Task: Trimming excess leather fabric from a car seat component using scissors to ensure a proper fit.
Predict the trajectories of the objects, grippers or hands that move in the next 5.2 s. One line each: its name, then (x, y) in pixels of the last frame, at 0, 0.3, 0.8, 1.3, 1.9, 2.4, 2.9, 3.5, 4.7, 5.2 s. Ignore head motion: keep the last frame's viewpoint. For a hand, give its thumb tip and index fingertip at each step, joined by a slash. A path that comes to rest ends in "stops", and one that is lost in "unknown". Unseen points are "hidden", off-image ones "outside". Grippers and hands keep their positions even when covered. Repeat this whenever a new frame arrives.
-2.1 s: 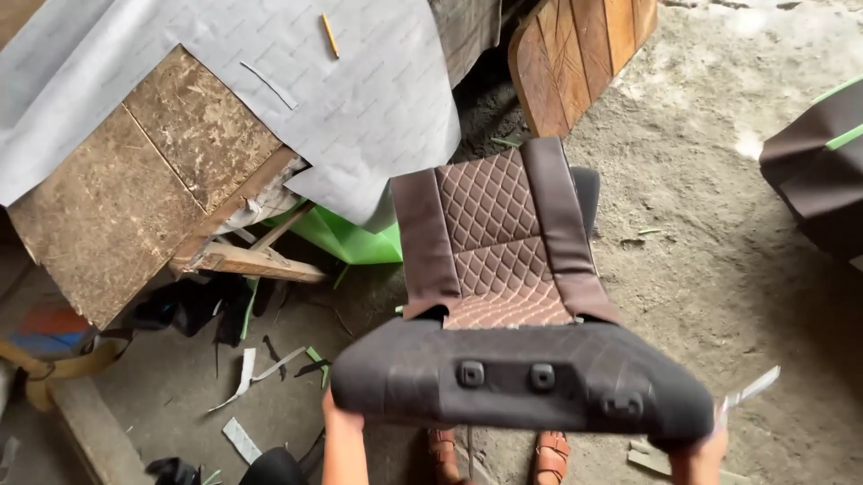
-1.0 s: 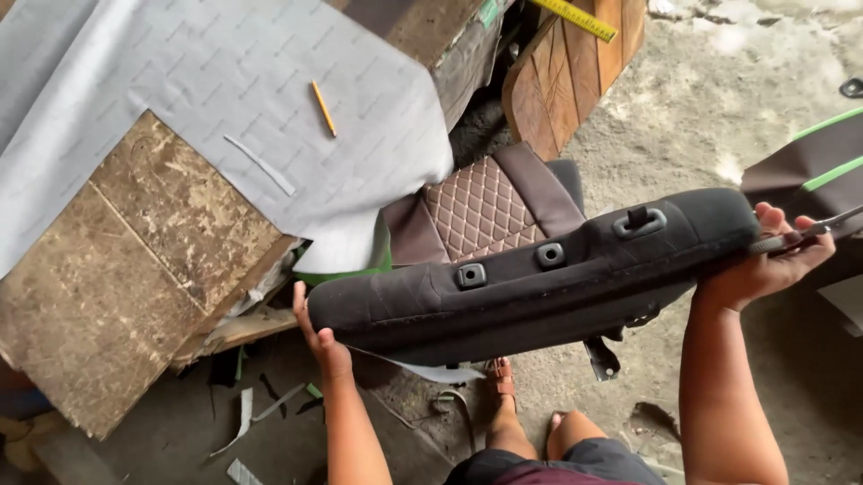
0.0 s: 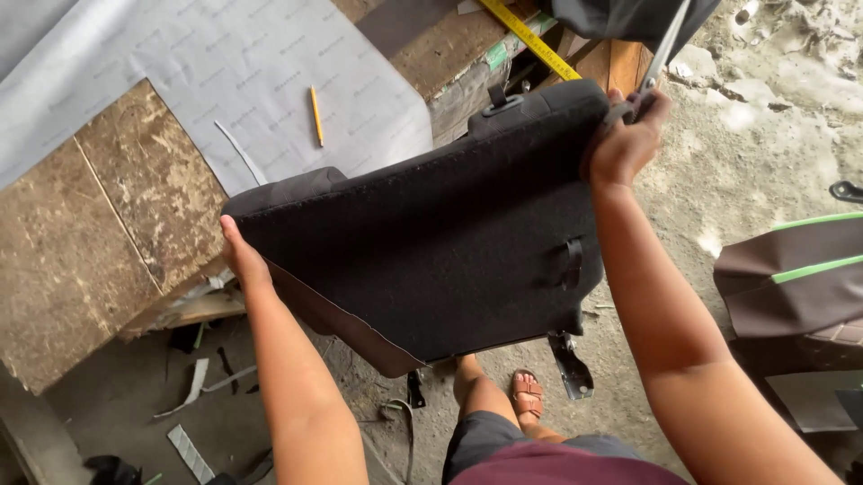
black car seat backrest: (438, 242) (432, 222) (434, 202) (287, 130) stops
brown leather sheet: (344, 327) (347, 306) (373, 315) (358, 218) (466, 224) (453, 221) (456, 213) (438, 212) (462, 186) (484, 181)
large scissors: (647, 88) (634, 55) (621, 57) (510, 242) outside (623, 40) (635, 41) (641, 24) hidden hidden
left hand: (222, 212)/(238, 214) (236, 195)/(246, 220) (359, 289)/(367, 276) outside (159, 234)/(124, 230) (252, 173)/(246, 177) (241, 187)/(238, 187) (235, 177)/(235, 180) (370, 340)/(361, 326) (352, 303)/(346, 305)
right hand: (615, 85)/(634, 93) (605, 61)/(623, 67) (590, 68)/(621, 65) (483, 257)/(512, 228) (767, 25)/(840, 9) (575, 59)/(625, 33) (582, 54)/(636, 30) (586, 46)/(637, 25) unknown

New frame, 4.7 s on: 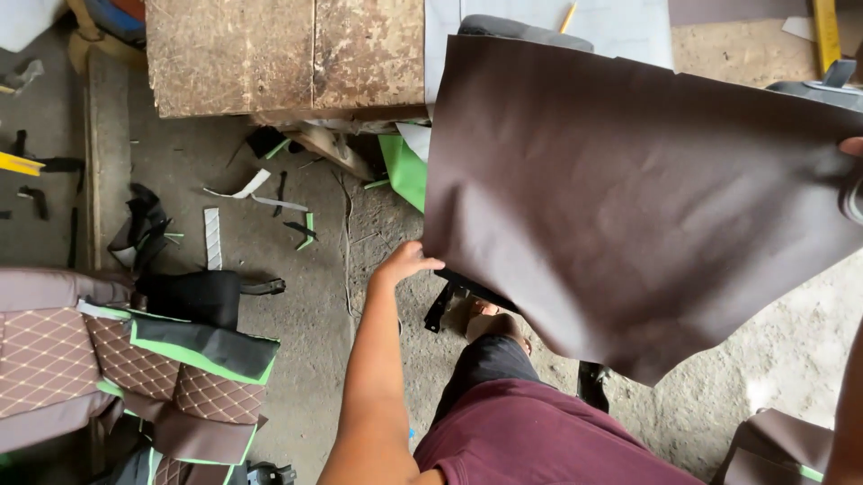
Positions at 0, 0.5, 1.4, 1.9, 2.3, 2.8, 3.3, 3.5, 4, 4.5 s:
brown leather sheet: (627, 202) (635, 207) (617, 215) (629, 204) (663, 199) (665, 217) (626, 225) (637, 228) (659, 225) (665, 227)
large scissors: hidden hidden outside outside (862, 256) (665, 353) (706, 441) (691, 447) (802, 366) outside
left hand: (444, 270)/(440, 252) (437, 224)/(431, 222) (454, 53)/(448, 52) (572, 92)/(573, 77) (644, 171)/(673, 125) (641, 168)/(686, 118) (639, 155)/(692, 102) (640, 160)/(706, 103) (660, 179)/(709, 115) (671, 179)/(700, 123)

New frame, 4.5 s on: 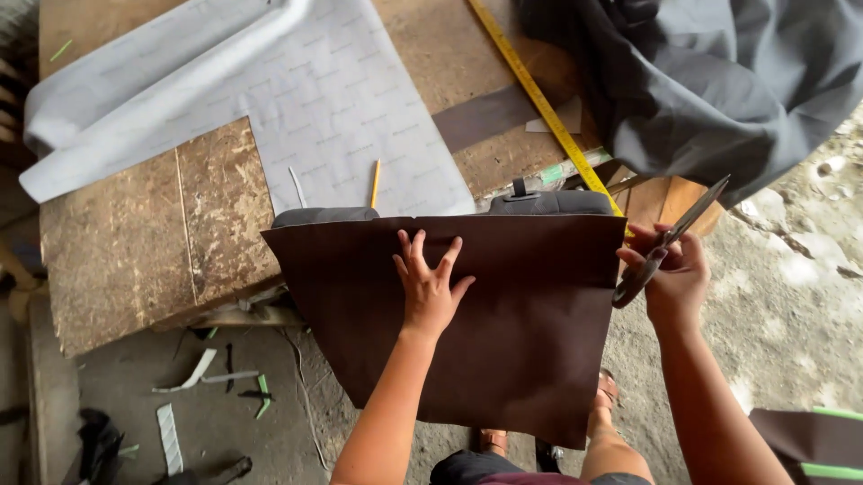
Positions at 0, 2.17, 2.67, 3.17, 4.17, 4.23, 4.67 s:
black car seat backrest: (539, 205) (482, 235) (496, 210) (558, 214) (572, 208) (571, 207) (565, 208)
brown leather sheet: (479, 323) (488, 318) (457, 276) (523, 268) (531, 269) (529, 268) (525, 263)
large scissors: (663, 247) (654, 282) (644, 252) (608, 363) (615, 333) (617, 333) (614, 344)
left hand: (472, 280)/(459, 240) (276, 255)/(262, 256) (578, 287)/(579, 260) (578, 296)/(568, 251) (599, 304)/(598, 253) (598, 306)/(598, 253) (593, 310)/(596, 253)
right hand: (616, 255)/(658, 228) (630, 251)/(634, 226) (610, 262)/(636, 235) (587, 361)/(605, 348) (596, 341)/(617, 312) (598, 342)/(619, 313) (595, 350)/(617, 322)

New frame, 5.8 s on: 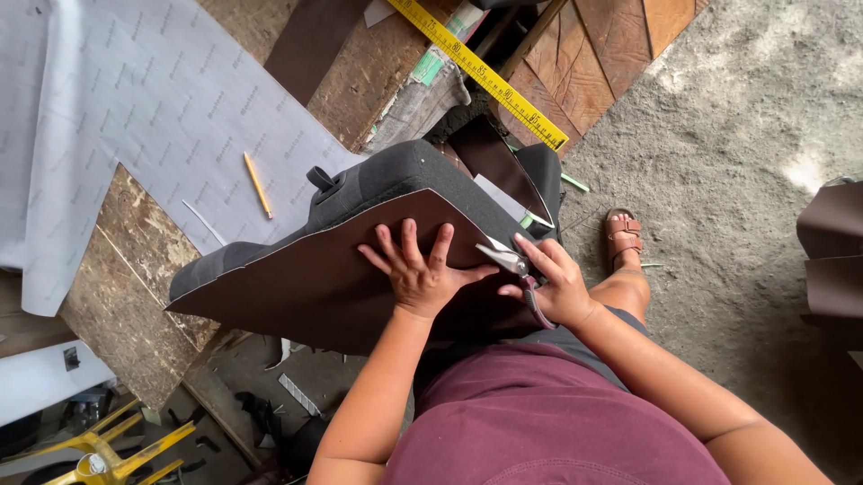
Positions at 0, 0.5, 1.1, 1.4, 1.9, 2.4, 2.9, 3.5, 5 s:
black car seat backrest: (384, 178) (382, 176) (373, 186) (366, 200) (361, 197) (360, 191) (375, 179) (384, 175) (389, 170)
brown leather sheet: (351, 280) (351, 284) (339, 299) (341, 312) (339, 310) (337, 308) (335, 297) (346, 293) (353, 291)
large scissors: (519, 267) (505, 251) (498, 251) (491, 251) (485, 243) (494, 224) (555, 278) (519, 265) (551, 287)
left hand: (494, 268)/(449, 223) (494, 267)/(450, 223) (455, 265)/(436, 224) (457, 257)/(430, 219) (452, 252)/(428, 214) (450, 248)/(427, 211) (451, 243)/(424, 207) (475, 255)/(417, 206) (478, 253)/(417, 206)
right hand: (500, 286)/(515, 237) (488, 275)/(503, 223) (473, 273)/(490, 219) (465, 272)/(483, 220) (459, 264)/(473, 209) (462, 236)/(475, 189) (523, 290)/(546, 249) (495, 290)/(518, 248) (527, 310)/(547, 266)

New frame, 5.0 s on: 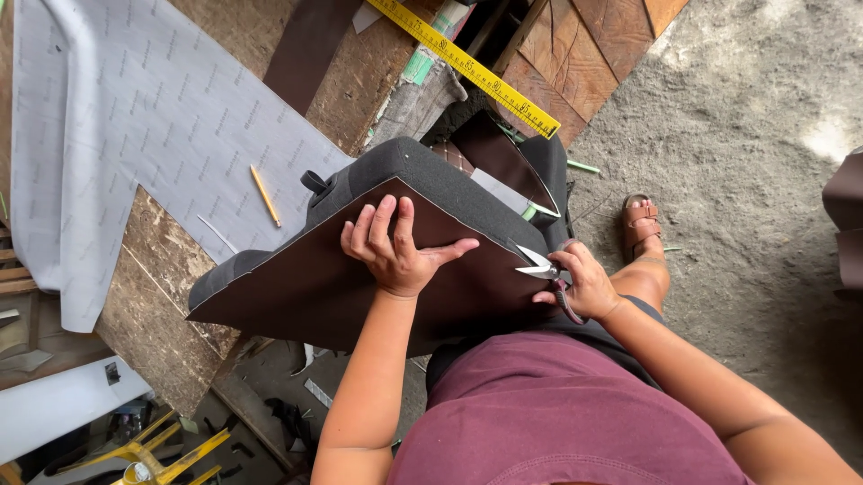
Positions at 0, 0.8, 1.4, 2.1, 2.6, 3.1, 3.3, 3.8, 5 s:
black car seat backrest: (378, 167) (380, 164) (365, 179) (313, 221) (313, 223) (300, 238) stops
brown leather sheet: (351, 287) (352, 287) (353, 294) (327, 295) (327, 290) (318, 310) (317, 313) (308, 316) (309, 315)
large scissors: (553, 273) (541, 270) (536, 227) (497, 211) (506, 209) (482, 181) (435, 151) (420, 158) (464, 198)
left hand: (472, 242)/(407, 200) (472, 242)/(405, 200) (447, 234)/(414, 207) (438, 232)/(421, 209) (430, 232)/(426, 207) (421, 236)/(422, 208) (415, 241)/(419, 212) (412, 242)/(413, 211) (415, 236)/(413, 204)
right hand: (530, 298)/(548, 253) (519, 295)/(537, 254) (515, 258)/(534, 211) (485, 238)/(491, 188) (496, 244)/(500, 194) (467, 219)/(468, 162) (409, 194)/(411, 134) (400, 191)/(398, 137) (455, 241)/(463, 185)

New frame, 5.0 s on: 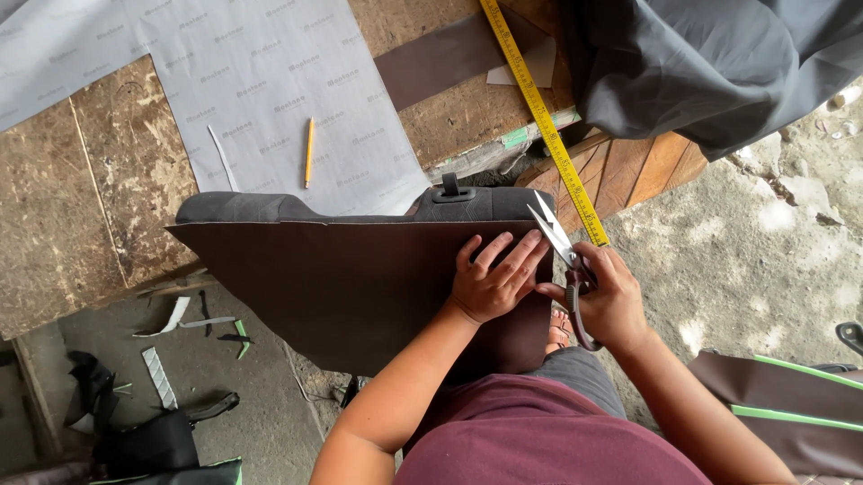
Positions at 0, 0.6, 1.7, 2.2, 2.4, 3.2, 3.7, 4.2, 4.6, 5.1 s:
large scissors: (570, 259) (605, 236) (596, 233) (591, 234) (594, 235) (605, 255) (594, 248) (593, 248) (616, 213) (618, 236)
left hand: (533, 269)/(549, 244) (536, 267)/(548, 243) (538, 268)/(550, 245) (539, 267)/(549, 244) (538, 267)/(549, 243) (531, 262)/(546, 243) (534, 264)/(550, 242) (533, 262)/(545, 242) (554, 250)/(541, 236) (546, 234)/(542, 227)
right hand: (541, 288)/(575, 249) (604, 287)/(600, 229) (594, 282)/(602, 225) (582, 281)/(596, 229) (588, 282)/(596, 228) (586, 293)/(606, 245) (570, 281)/(592, 238) (579, 294)/(592, 243) (600, 261)/(618, 210) (594, 273)/(614, 226)

